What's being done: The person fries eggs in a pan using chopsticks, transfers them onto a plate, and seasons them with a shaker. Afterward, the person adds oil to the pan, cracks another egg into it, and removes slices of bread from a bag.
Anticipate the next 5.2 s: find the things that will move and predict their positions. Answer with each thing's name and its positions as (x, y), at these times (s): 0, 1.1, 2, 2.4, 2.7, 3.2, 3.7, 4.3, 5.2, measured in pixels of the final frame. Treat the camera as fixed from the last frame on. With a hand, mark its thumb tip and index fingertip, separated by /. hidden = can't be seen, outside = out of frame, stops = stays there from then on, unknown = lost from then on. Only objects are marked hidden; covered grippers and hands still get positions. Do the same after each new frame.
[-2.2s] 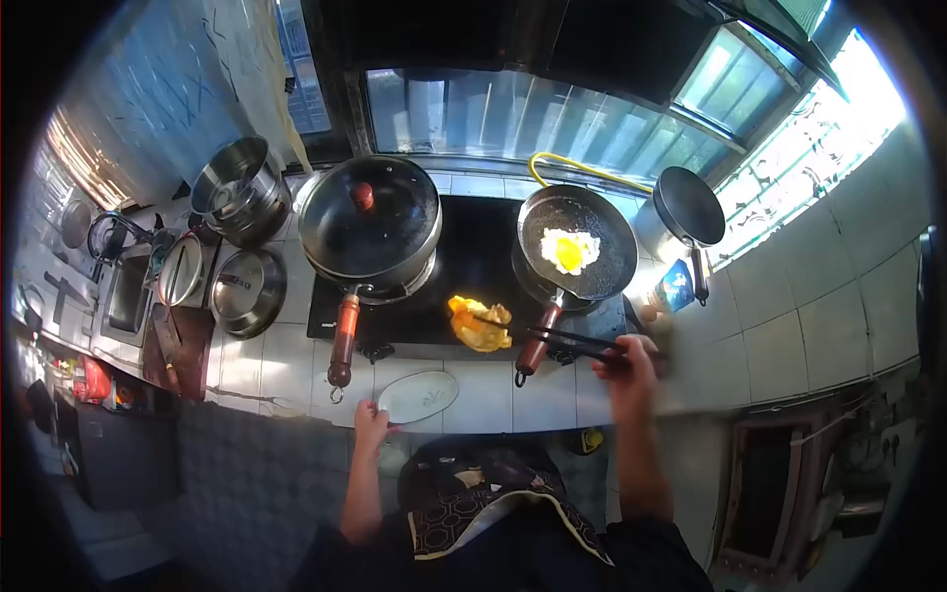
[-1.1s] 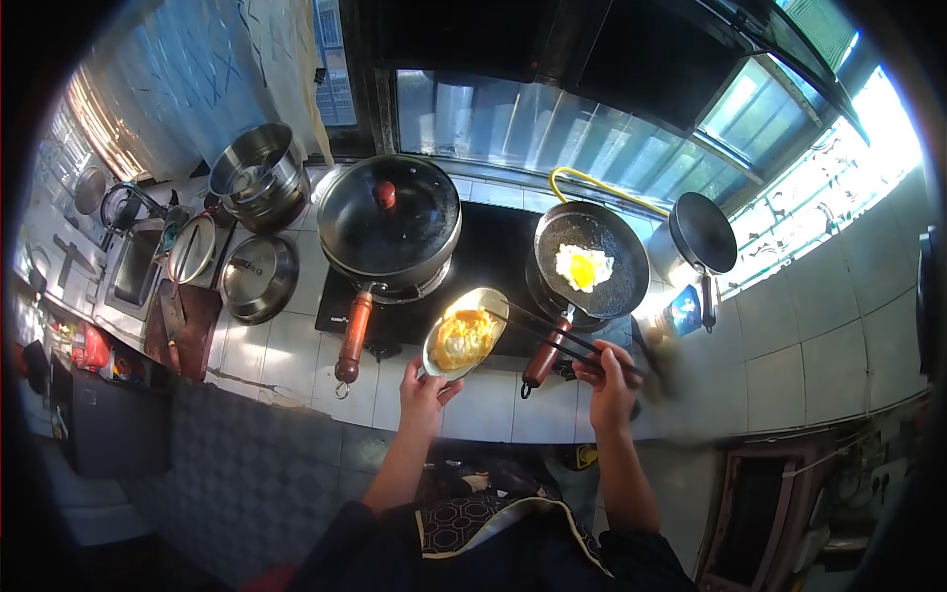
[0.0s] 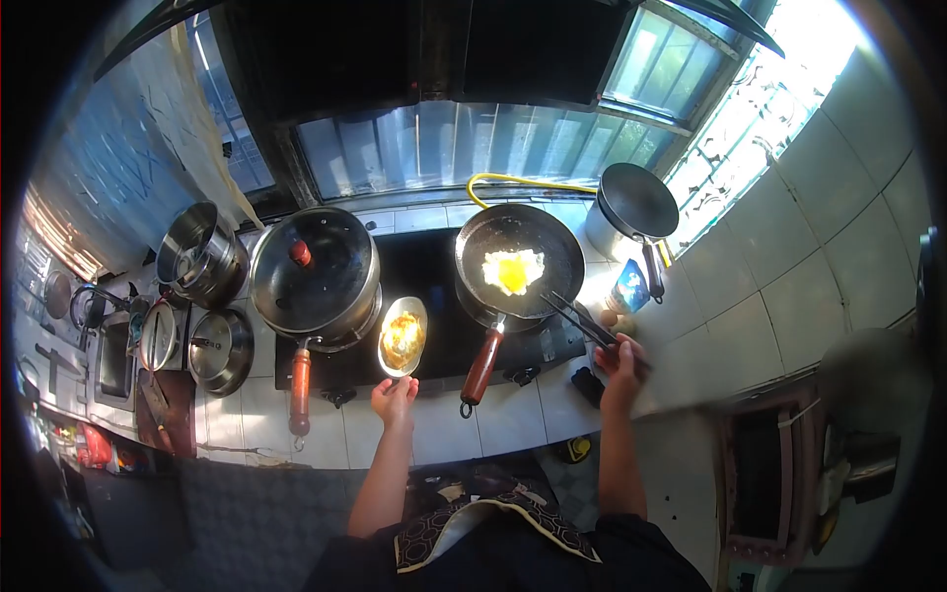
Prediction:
dark chopsticks: (587, 326) (607, 329) (563, 298) (528, 298) (520, 294) (552, 281) (569, 267) (556, 268) (568, 275)
fried egg with yellow yolk: (513, 271) (513, 271) (513, 270) (514, 270) (515, 269) (522, 264) (523, 248) (503, 250) (504, 267)
left hand: (404, 376)/(388, 379) (516, 380)/(528, 380) (422, 472)/(434, 475) (418, 469)/(432, 475) (419, 466)/(437, 472) stops
right hand: (626, 343)/(620, 337) (644, 349)/(636, 344) (591, 300)/(583, 298) (530, 309)/(526, 298) (521, 309)/(519, 298) (568, 289)/(560, 285) (589, 279)/(581, 272) (578, 277)/(567, 271) (585, 274)/(575, 272)

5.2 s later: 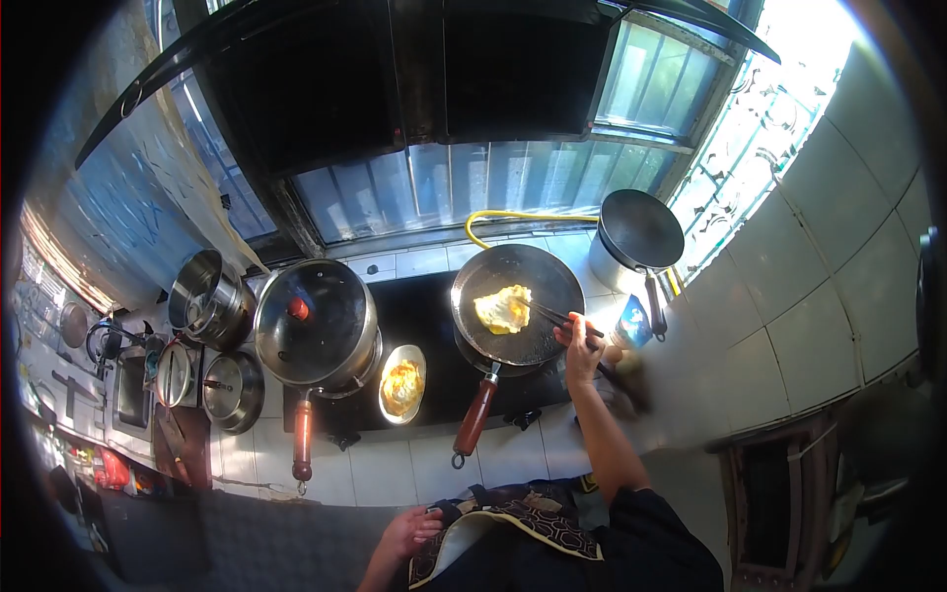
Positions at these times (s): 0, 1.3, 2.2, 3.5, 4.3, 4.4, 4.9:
dark chopsticks: (562, 321) (579, 350) (521, 469) (633, 556) (666, 539) (665, 538) (651, 555)
white cabinet door with brown inner side: hidden (697, 571) (697, 571) (723, 574) (713, 566) (701, 573) outside
left hand: (421, 507)/(438, 514) (425, 506)/(440, 515) (477, 501)/(498, 495) (641, 576)/(640, 578) (678, 548)/(675, 534) (678, 548)/(675, 536) (665, 558)/(665, 558)
right hand: (579, 319)/(570, 317) (593, 371)/(594, 360) (503, 525)/(508, 518) (705, 545)/(705, 545) (690, 532)/(695, 526) (670, 546)/(672, 543) (700, 543)/(699, 546)

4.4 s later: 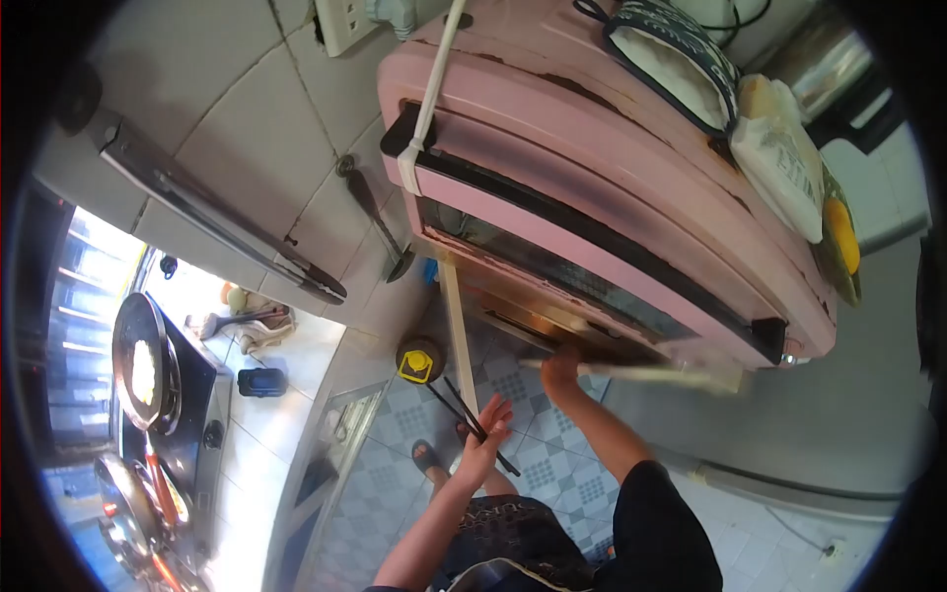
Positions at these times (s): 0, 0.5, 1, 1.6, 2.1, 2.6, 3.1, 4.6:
dark chopsticks: (469, 420) (455, 467) (446, 482) (429, 483) (335, 572) (188, 563) (165, 569) (154, 512)
glass seasoning shaker: hidden hidden hidden hidden (433, 551) outside outside (196, 543)
black shaker cap: hidden hidden hidden hidden hidden outside (154, 584) (284, 402)
white cabinet door with brown inner side: (629, 373) (629, 421) stops
left hand: (501, 421)/(496, 397) (484, 455)/(496, 446) (487, 486)/(495, 480) (491, 480)/(502, 472) (374, 562)/(387, 533) (189, 569)/(210, 556) (166, 583)/(189, 564) (170, 528)/(186, 521)
right hand: (552, 372)/(555, 364) (595, 334)/(598, 336) (601, 316)/(608, 313) (614, 328)/(631, 328) (475, 534)/(483, 521) outside/(182, 591) (150, 585)/(156, 579) (279, 419)/(282, 394)

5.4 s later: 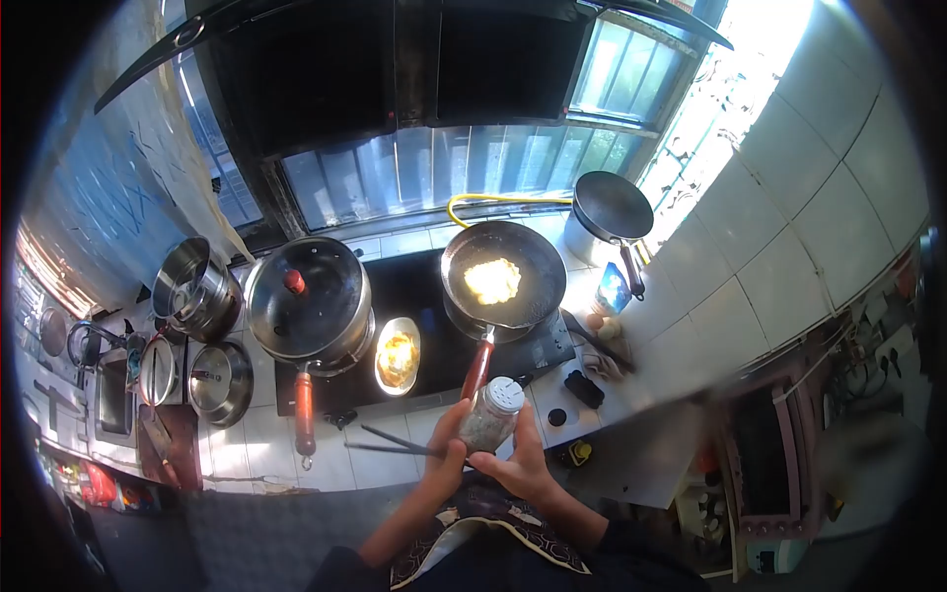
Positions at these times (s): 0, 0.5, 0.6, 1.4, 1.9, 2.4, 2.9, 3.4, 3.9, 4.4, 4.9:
dark chopsticks: (402, 444) (356, 456) (348, 461) (338, 464) (337, 460) (336, 465) (360, 464) (461, 434) (517, 396) (588, 349) (571, 288)
glass seasoning shaker: (491, 414) (436, 334) (421, 345) (417, 336) (417, 345) (421, 336) (586, 378) (637, 389) (637, 380) stops
left hand: (453, 443)/(464, 404) (387, 454)/(408, 415) (385, 460)/(411, 428) (366, 457)/(394, 435) (368, 456)/(397, 433) (368, 459)/(395, 434) (399, 456)/(428, 428) (495, 424)/(515, 406) (515, 361)/(547, 356) (529, 377)/(538, 370) (470, 401)/(477, 394)
right hand: (468, 457)/(499, 396) (439, 355)/(446, 314) (436, 357)/(424, 323) (427, 341)/(408, 321) (430, 351)/(409, 332) (442, 346)/(424, 320) (568, 376)/(600, 365) (625, 386)/(648, 386) (566, 417)/(594, 378) (572, 340)/(565, 336) (589, 282)/(583, 283)

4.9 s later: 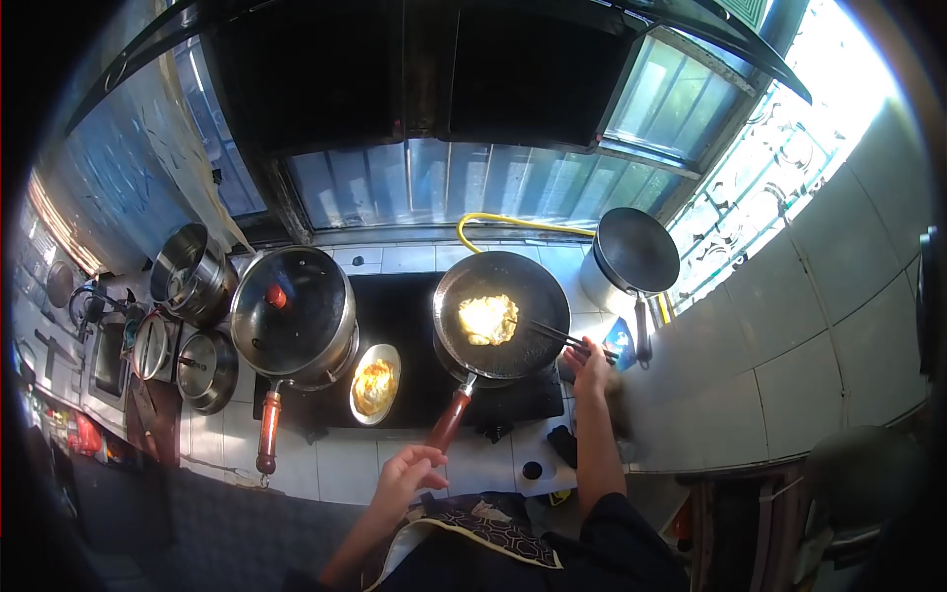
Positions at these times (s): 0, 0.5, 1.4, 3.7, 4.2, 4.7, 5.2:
dark chopsticks: (571, 342) (547, 323) (552, 314) (533, 351) (511, 345) (525, 342) (541, 338)
right hand: (592, 340)/(586, 339) (581, 323)/(572, 326) (589, 314)/(582, 316) (548, 354)/(541, 351) (520, 349)/(514, 344) (550, 343)/(538, 340) (576, 345)/(565, 340)

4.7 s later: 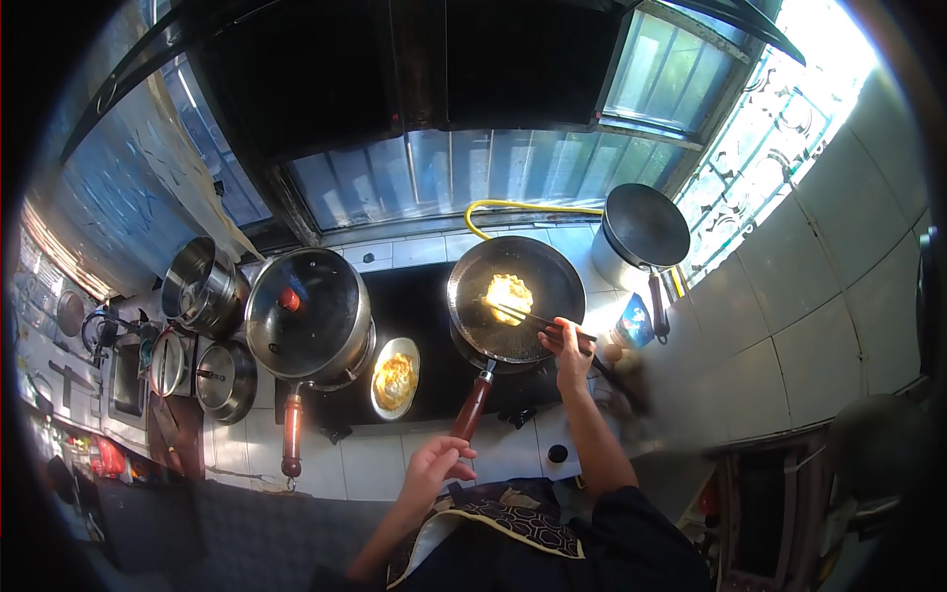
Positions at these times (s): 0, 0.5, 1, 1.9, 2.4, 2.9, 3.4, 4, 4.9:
dark chopsticks: (542, 324) (558, 318) (570, 303) (559, 309) (549, 305) (550, 317) (486, 386) (568, 377) (591, 324)
fried egg with yellow yolk: (507, 299) (500, 300) (502, 279) (521, 275) stops
right hand: (567, 323)/(555, 322) (593, 323)/(581, 319) (598, 307)/(584, 302) (582, 311)/(574, 307) (564, 304)/(556, 300) (570, 319)/(562, 316) (505, 464)/(505, 456) (561, 420)/(564, 407) (597, 332)/(598, 326)

